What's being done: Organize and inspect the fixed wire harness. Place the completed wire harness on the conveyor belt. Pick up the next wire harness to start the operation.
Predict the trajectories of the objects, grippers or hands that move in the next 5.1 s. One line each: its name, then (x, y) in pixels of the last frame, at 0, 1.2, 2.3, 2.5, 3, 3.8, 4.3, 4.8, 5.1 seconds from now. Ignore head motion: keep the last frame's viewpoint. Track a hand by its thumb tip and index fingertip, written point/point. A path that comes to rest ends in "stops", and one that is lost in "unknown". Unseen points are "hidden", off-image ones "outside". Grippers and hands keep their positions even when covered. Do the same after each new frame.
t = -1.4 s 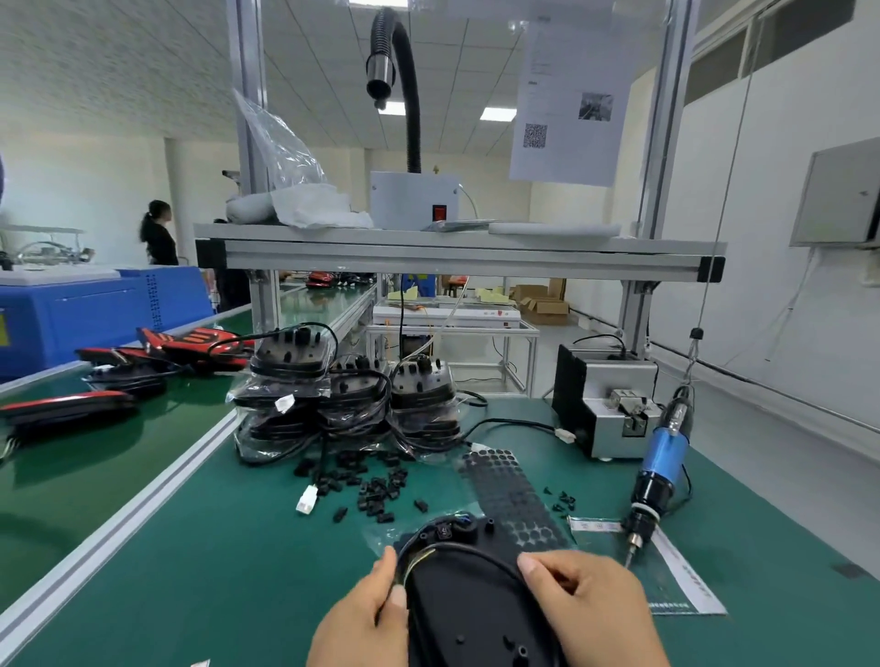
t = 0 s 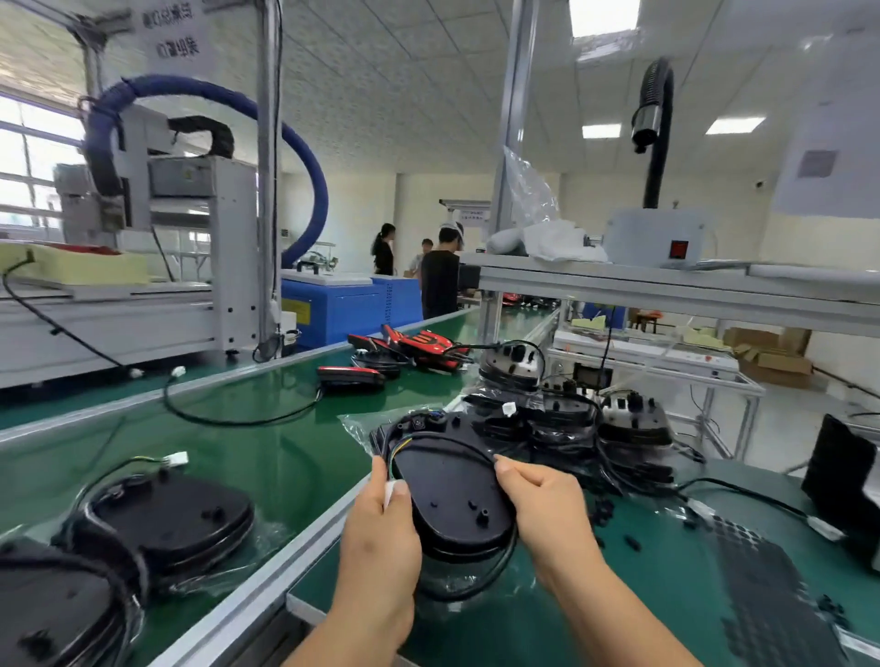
black lamp housing with cable: (451, 492) (129, 492) (166, 490) hidden hidden hidden hidden hidden hidden
black lamp housing with cable: (635, 418) (635, 418) (635, 418) (635, 418) (635, 418) (627, 410) (680, 399) (687, 544) (634, 545)
left hand: (401, 480)/(379, 452) (66, 520)/outside (480, 445)/(456, 418) (510, 405)/(486, 396) (562, 392)/(557, 376) (602, 444)/(613, 412) (614, 407)/(639, 449) (641, 394)/(657, 393) (657, 398)/(677, 403)
right hand: (491, 460)/(481, 458) (178, 433)/(169, 467) (514, 415)/(499, 436) (572, 417)/(557, 437) (658, 428)/(645, 451) (633, 418)/(645, 435) (695, 414)/(695, 416) unknown

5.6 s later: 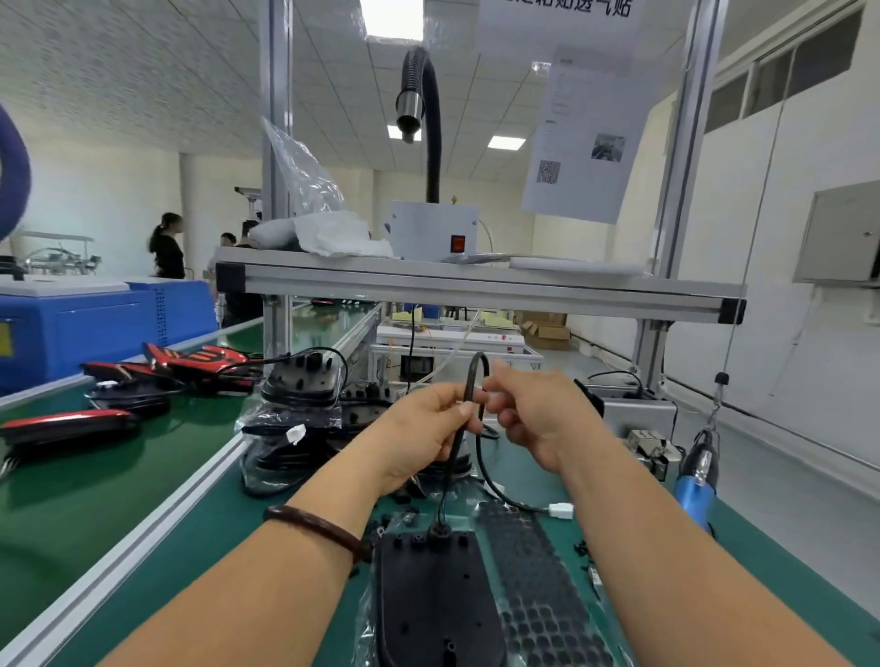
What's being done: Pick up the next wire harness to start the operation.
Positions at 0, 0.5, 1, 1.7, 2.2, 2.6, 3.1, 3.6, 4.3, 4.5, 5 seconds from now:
black lamp housing with cable: (436, 602) (436, 609) (435, 600) (434, 572) (433, 584) (434, 588) (442, 578) (443, 567) (443, 592) (445, 591) (445, 574)
left hand: (468, 406)/(489, 404) (480, 432)/(487, 445) (457, 412)/(455, 437) (408, 429)/(418, 447) (391, 449)/(403, 465) (406, 460)/(411, 484) (400, 398)/(350, 360) (457, 290)/(465, 293) (448, 265)/(446, 278) (456, 248)/(452, 260) (394, 455)/(394, 444)
right hand: (491, 359)/(481, 383) (497, 309)/(501, 327) (484, 242)/(475, 262) (604, 151)/(597, 157) (648, 170)/(613, 191) (647, 111)/(642, 129) (466, 291)/(461, 311) (460, 267)/(464, 278) (493, 223)/(497, 234) (511, 203)/(512, 217) (600, 280)/(596, 285)

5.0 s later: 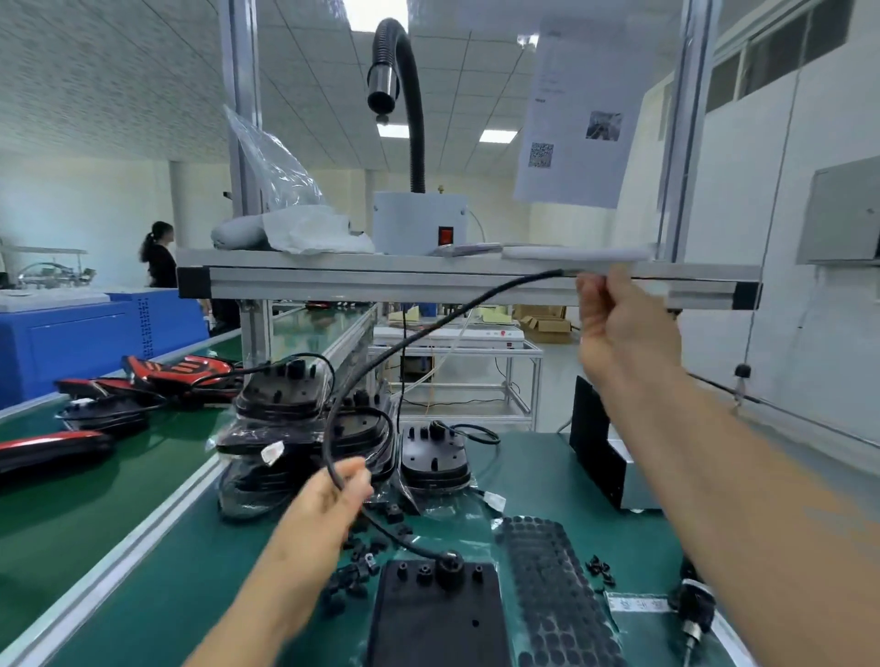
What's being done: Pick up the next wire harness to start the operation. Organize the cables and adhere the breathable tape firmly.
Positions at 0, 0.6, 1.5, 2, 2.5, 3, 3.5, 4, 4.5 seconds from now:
black lamp housing with cable: (437, 619) (447, 621) (447, 626) (448, 643) (447, 660) (451, 661) outside outside outside
left hand: (376, 477)/(378, 462) (464, 507)/(451, 528) (457, 561)/(450, 576) (455, 566)/(458, 568) (446, 590)/(448, 556) (445, 591)/(445, 555) (343, 427)/(352, 448) (345, 638)/(361, 651) (301, 608)/(305, 600)
right hand: (603, 267)/(599, 273) (480, 501)/(491, 507) (428, 514)/(434, 526) (443, 527)/(450, 543) (440, 532)/(458, 554) (442, 546)/(460, 566) (429, 558)/(408, 549) outside/(452, 603) outside/(457, 616)

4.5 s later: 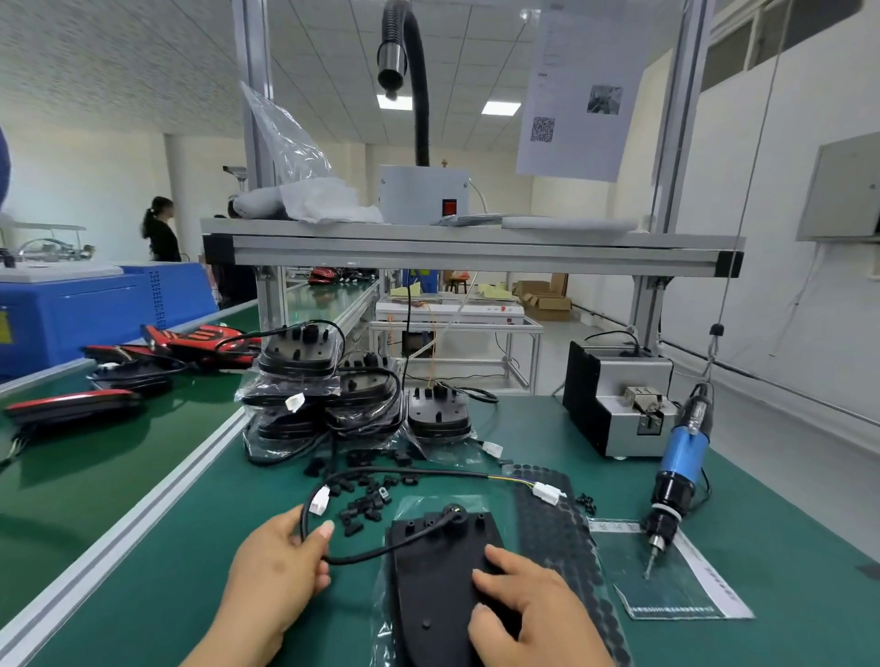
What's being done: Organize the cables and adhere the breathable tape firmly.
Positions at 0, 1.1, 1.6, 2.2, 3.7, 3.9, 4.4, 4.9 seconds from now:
black lamp housing with cable: (447, 591) (453, 609) (457, 582) (453, 560) (465, 549) (462, 544) stops
small black cable clamp: hidden hidden hidden hidden (484, 489) (472, 464) (438, 462) (440, 461)
left hand: (329, 523)/(332, 517) (434, 512)/(443, 499) (436, 519)/(447, 510) (425, 510)/(441, 506) (490, 638)/(432, 467) (486, 638)/(422, 462) (430, 467)/(433, 473) (434, 476)/(440, 469)
right hand: (473, 572)/(460, 524) (464, 598)/(453, 563) (440, 451)/(427, 451) (422, 469)/(413, 471) (483, 468)/(476, 474) (472, 449)/(464, 452) (436, 448)/(432, 454) (435, 444)/(434, 457)

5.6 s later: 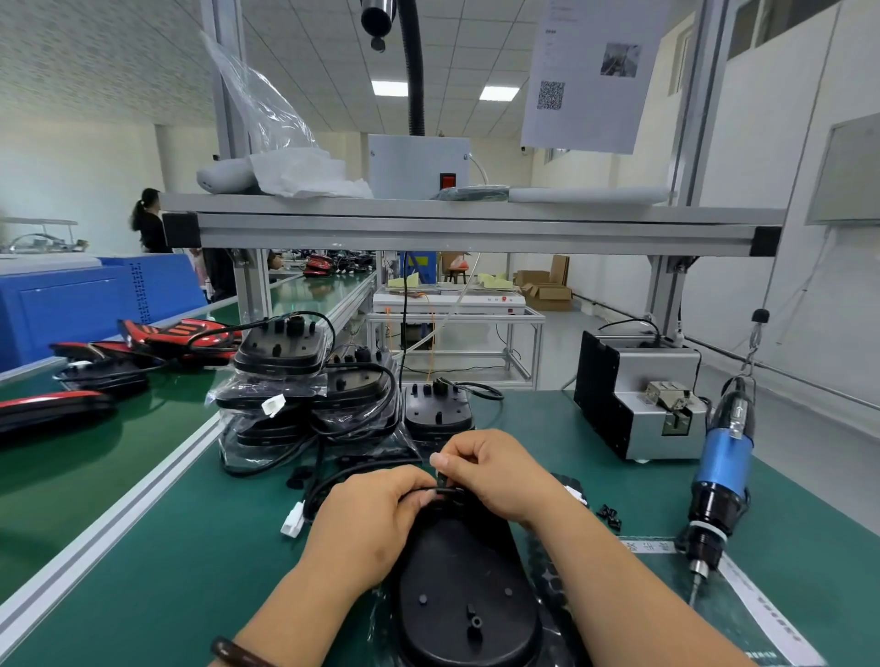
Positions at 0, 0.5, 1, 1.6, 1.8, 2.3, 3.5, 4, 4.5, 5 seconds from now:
black lamp housing with cable: (465, 582) (468, 587) (467, 589) (467, 589) (465, 590) (464, 591) (473, 595) stops
small black cable clamp: (444, 481) (444, 487) (446, 490) (442, 495) (439, 497) hidden (441, 508) (439, 501) stops
left hand: (433, 489)/(440, 479) (434, 492)/(437, 482) (433, 495)/(433, 475) (432, 486)/(437, 463) (429, 487)/(438, 464) (437, 508)/(448, 483) (432, 497)/(454, 481) (432, 478)/(445, 499) (430, 480)/(450, 496) (429, 486)/(458, 493)
right hand: (430, 455)/(441, 478) (428, 457)/(447, 489) (437, 463)/(442, 485) (439, 477)/(440, 485) (438, 478)/(434, 489) (434, 484)/(440, 491) (605, 455)/(594, 470) (442, 478)/(436, 479) (448, 487)/(429, 491) (434, 496)/(436, 502)

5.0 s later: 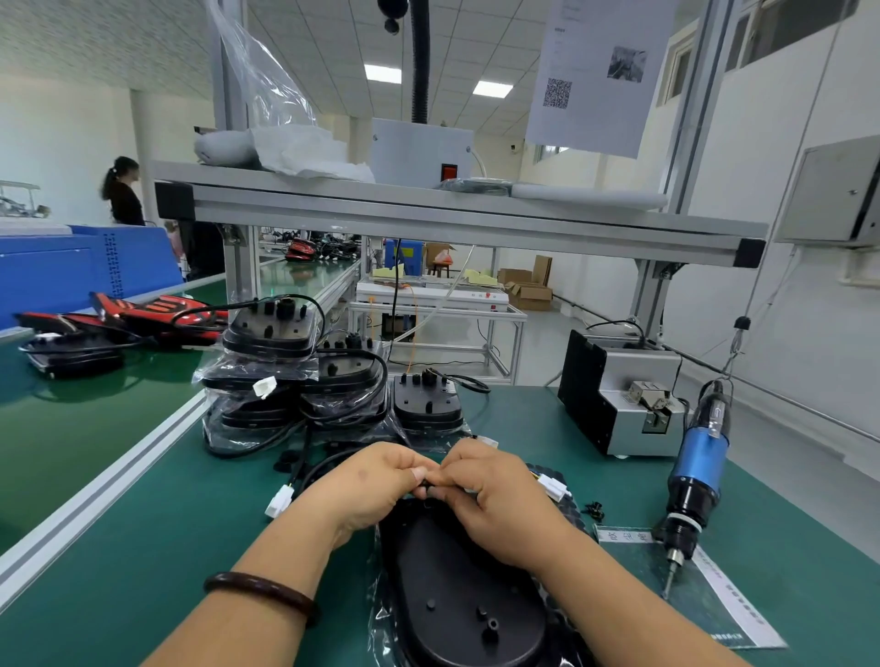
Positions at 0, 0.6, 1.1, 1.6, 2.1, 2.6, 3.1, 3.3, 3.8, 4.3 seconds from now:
left hand: (423, 472)/(451, 480) (424, 478)/(447, 488) (425, 477)/(447, 485) (417, 477)/(442, 490) (419, 475)/(434, 478) (416, 485)/(432, 486) (412, 488)/(437, 485) (414, 489)/(439, 481) (424, 468)/(445, 486) (425, 488)/(438, 491)
right hand: (429, 481)/(430, 488) (443, 481)/(428, 470) (440, 480)/(428, 467) (439, 483)/(428, 477) (442, 479)/(432, 483) (435, 486)/(431, 489) (435, 484)/(435, 496) (445, 490)/(431, 490) (438, 488)/(437, 486) (441, 480)/(435, 486)

